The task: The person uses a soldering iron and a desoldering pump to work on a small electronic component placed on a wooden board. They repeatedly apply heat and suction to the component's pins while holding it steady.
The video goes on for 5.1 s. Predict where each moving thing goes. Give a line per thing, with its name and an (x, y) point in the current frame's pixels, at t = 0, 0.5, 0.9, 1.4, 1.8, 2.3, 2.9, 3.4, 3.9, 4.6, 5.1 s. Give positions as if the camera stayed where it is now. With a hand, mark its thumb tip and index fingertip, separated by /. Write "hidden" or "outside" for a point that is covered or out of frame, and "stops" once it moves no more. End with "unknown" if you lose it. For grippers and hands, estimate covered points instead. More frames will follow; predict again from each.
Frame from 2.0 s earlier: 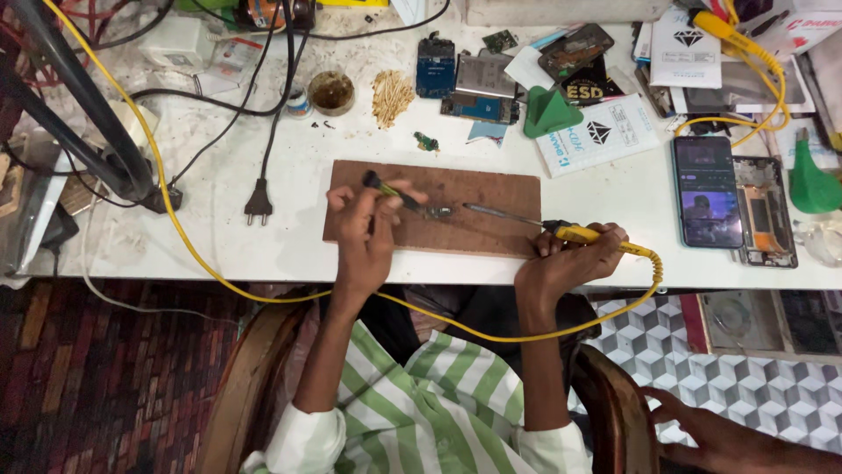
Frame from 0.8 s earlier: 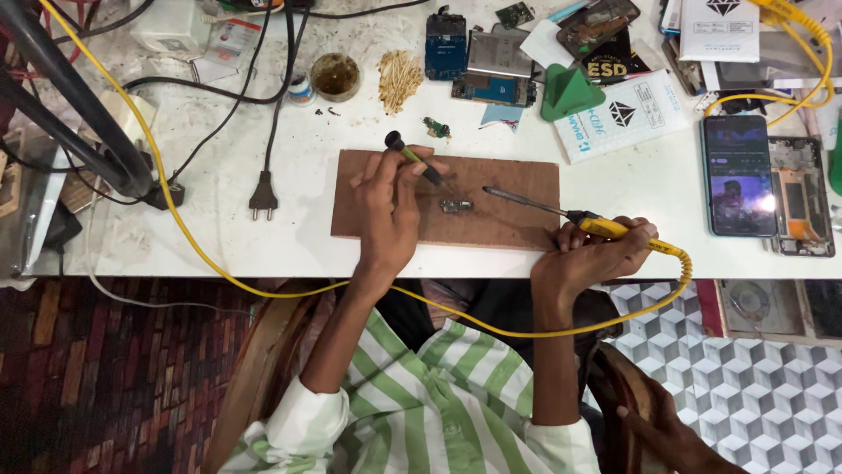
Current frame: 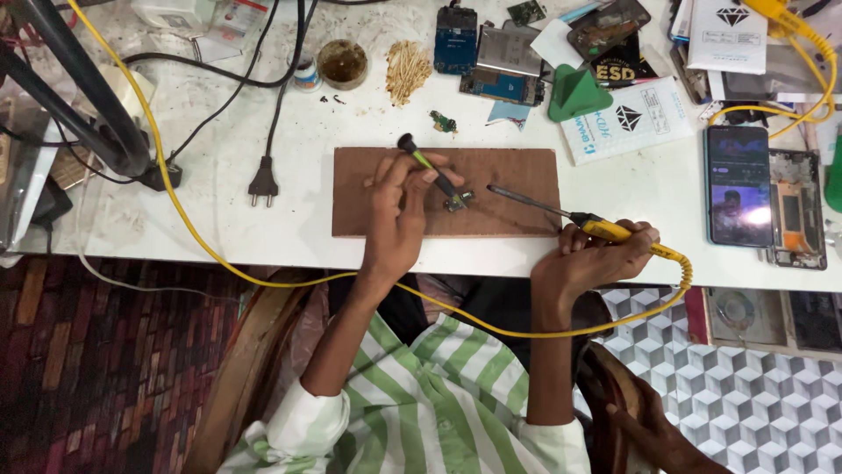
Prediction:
yellow soldering iron: (596, 226) (600, 231) (595, 231) (594, 235) (587, 244) (595, 250) (590, 242) (591, 247) (593, 245) (588, 239) (588, 239)
green and black precision screwdriver: (432, 170) (415, 169) (419, 169) (406, 163) (403, 171) (400, 177) (417, 186) (388, 170) (405, 182) (407, 192) (418, 186)
left hand: (431, 167)/(444, 165) (412, 163)/(424, 157) (417, 162)/(429, 157) (402, 157)/(415, 155) (401, 170)/(413, 165) (397, 174)/(412, 169) (416, 187)/(428, 185) (387, 174)/(402, 172) (398, 183)/(414, 175) (399, 192)/(416, 178) (410, 195)/(424, 174)
right hand: (658, 232)/(625, 230) (662, 236)/(629, 235) (661, 234)/(626, 231) (660, 241)/(627, 240) (651, 244)/(621, 246) (658, 251)/(626, 247) (654, 244)/(617, 246) (655, 254)/(622, 246) (659, 244)/(627, 242) (651, 239)/(618, 240) (650, 236)/(616, 239)

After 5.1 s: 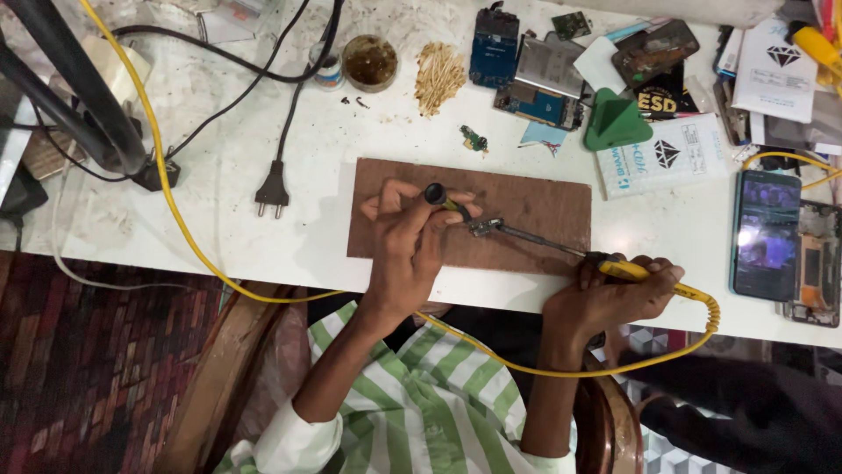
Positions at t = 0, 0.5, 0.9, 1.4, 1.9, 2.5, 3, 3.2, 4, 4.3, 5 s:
yellow soldering iron: (613, 267) (602, 263) (602, 266) (615, 268) (615, 267) (610, 271) (632, 228) (609, 140) (455, 91) (444, 94) (562, 149)
left hand: (441, 214)/(460, 193) (441, 207)/(463, 196) (447, 216)/(460, 221) (436, 213)/(460, 201) (443, 214)/(463, 209) (437, 209)/(454, 187) (434, 211)/(455, 192) (436, 213)/(460, 191) (438, 217)/(456, 189) (438, 219)/(458, 193) (438, 213)/(457, 198)
right hand: (681, 274)/(643, 270) (673, 270)/(636, 266) (672, 271)/(641, 267) (675, 276)/(641, 272) (677, 278)/(641, 274) (675, 283)/(641, 282) (701, 243)/(665, 243) (672, 149)/(642, 143) (480, 114)/(472, 97) (467, 124)/(459, 99) (606, 174)/(603, 164)

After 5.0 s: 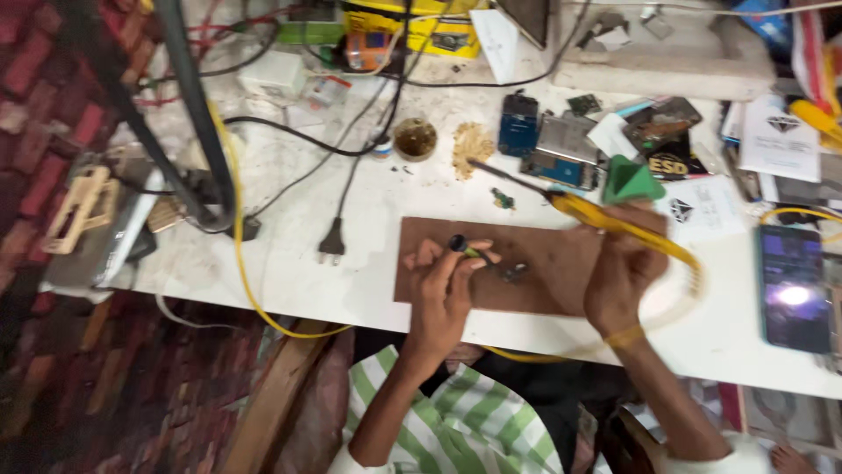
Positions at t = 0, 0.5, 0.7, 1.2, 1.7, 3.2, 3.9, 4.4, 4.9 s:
yellow soldering iron: (579, 208) (654, 322) (644, 321) (647, 317) (651, 323) (653, 328) (658, 326) (655, 336) (657, 329)
green and black precision screwdriver: (474, 254) (469, 258) (468, 256) (471, 262) (485, 276) (470, 271) (491, 276) (482, 264) (484, 246)
left hand: (473, 260)/(490, 248) (471, 261)/(484, 259) (468, 261)/(484, 253) (467, 267)/(484, 256) (477, 282)/(499, 273) (461, 274)/(482, 257) (486, 272)/(505, 260) (480, 268)/(484, 246) (477, 254)/(490, 241)
right hand: (617, 228)/(615, 220) (731, 355)/(687, 328) (723, 342)/(677, 324) (716, 339)/(663, 328) (717, 343)/(675, 323) (716, 353)/(666, 339) (720, 351)/(675, 330) (709, 365)/(666, 342) (717, 352)/(676, 332)

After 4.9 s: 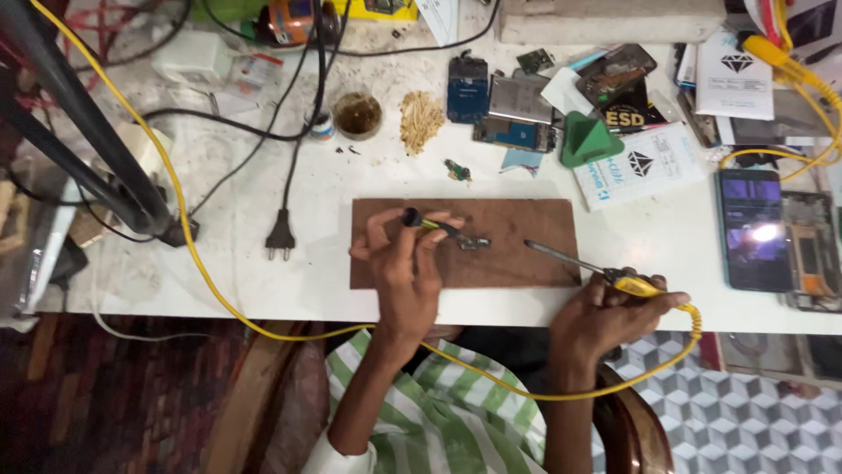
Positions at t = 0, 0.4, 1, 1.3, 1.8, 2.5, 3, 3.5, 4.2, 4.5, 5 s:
yellow soldering iron: (628, 283) (621, 278) (618, 277) (619, 283) (635, 265) (611, 281) (599, 276) (601, 269) (600, 274) (594, 279) (602, 277)
green and black precision screwdriver: (434, 225) (446, 233) (431, 248) (423, 226) (423, 241) (418, 238) (419, 244) (442, 259) (413, 252) (420, 255) (436, 260)
small circuit board with metal connector: (474, 244) (466, 243) (466, 246) (467, 250) (460, 248) (464, 251) (464, 251) (466, 250) (461, 255) (458, 257) (460, 250)
left hand: (428, 235)/(440, 219) (439, 241)/(451, 227) (425, 246)/(438, 234) (427, 231)/(436, 229) (424, 249)/(438, 245) (417, 241)/(435, 236) (418, 249)/(435, 239) (434, 261)/(448, 261) (411, 250)/(427, 237) (416, 255)/(438, 250) (427, 261)/(448, 253)
right hand: (688, 299)/(647, 283) (678, 294)/(644, 278) (675, 290)/(643, 277) (681, 301)/(647, 279) (693, 275)/(657, 264) (686, 273)/(644, 283) (664, 269)/(629, 278) (672, 268)/(632, 272) (667, 271)/(630, 274) stops

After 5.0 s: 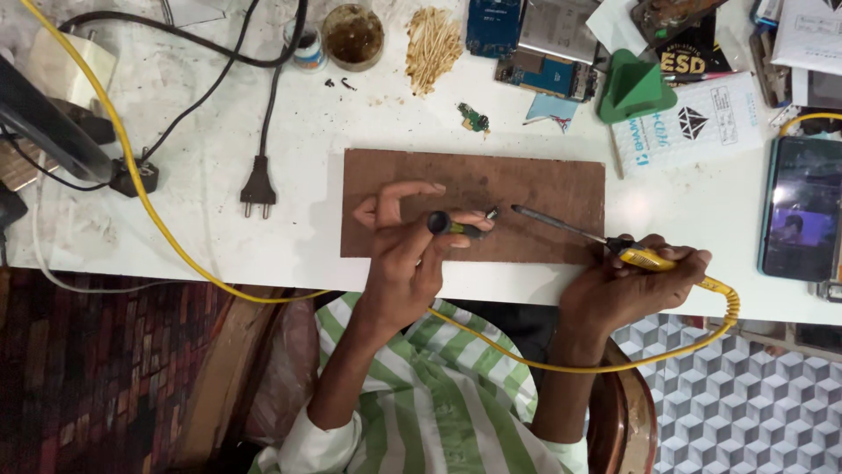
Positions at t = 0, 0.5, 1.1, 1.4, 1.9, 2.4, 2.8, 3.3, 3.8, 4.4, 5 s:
yellow soldering iron: (635, 255) (629, 256) (626, 256) (627, 259) (631, 272) (626, 280) (648, 265) (649, 260) (636, 258) stops
green and black precision screwdriver: (457, 228) (433, 223) (443, 223) (442, 226) (445, 221) (445, 218) (453, 228) (416, 216) (422, 212) (452, 208) (421, 214)
small circuit board with metal connector: (487, 219) (478, 224) (476, 222) (476, 225) (474, 225) (475, 226) (476, 222) (473, 220) (479, 218) (479, 222) (464, 226)
left hand: (445, 228)/(471, 220) (432, 224)/(450, 227) (439, 222)/(459, 204) (440, 224)/(461, 203) (437, 222)/(458, 205) (435, 222)/(456, 196) (446, 233)/(467, 223) (420, 217)/(439, 206) (426, 214)/(442, 203) (449, 214)/(463, 205) (425, 215)/(438, 214)
right hand: (712, 259)/(669, 262) (705, 255)/(663, 260) (700, 258)/(656, 262) (698, 257)/(661, 261) (709, 281)/(663, 280) (707, 297)/(651, 302) (724, 288)/(678, 279) (726, 276)/(679, 267) (711, 273)/(665, 265) stops

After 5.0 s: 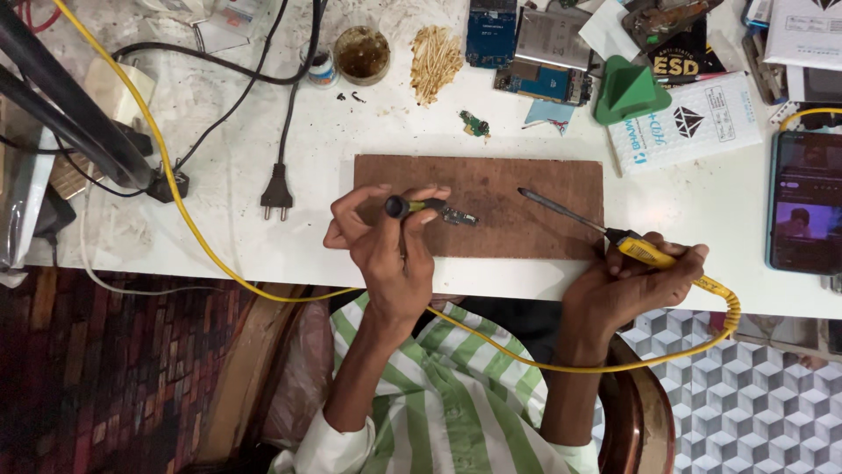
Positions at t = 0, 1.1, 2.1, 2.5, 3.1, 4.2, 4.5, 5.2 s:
yellow soldering iron: (635, 248) (661, 250) (641, 298) (621, 306) (617, 294) (619, 263) (614, 260) (613, 257)
green and black precision screwdriver: (418, 207) (411, 208) (429, 217) (428, 224) (422, 225) (430, 228) (427, 227) (421, 223)
left hand: (422, 208)/(434, 207) (417, 213)/(430, 206) (420, 224)/(435, 198) (417, 229)/(433, 198) (420, 226)/(435, 213) (422, 230)/(441, 227) (423, 232)/(437, 214) (421, 225)/(436, 226)
right hand: (709, 262)/(663, 253) (740, 277)/(680, 263) (698, 360)/(688, 317) (640, 320)/(671, 323) (643, 316)/(644, 289) (665, 258)/(635, 264) stops

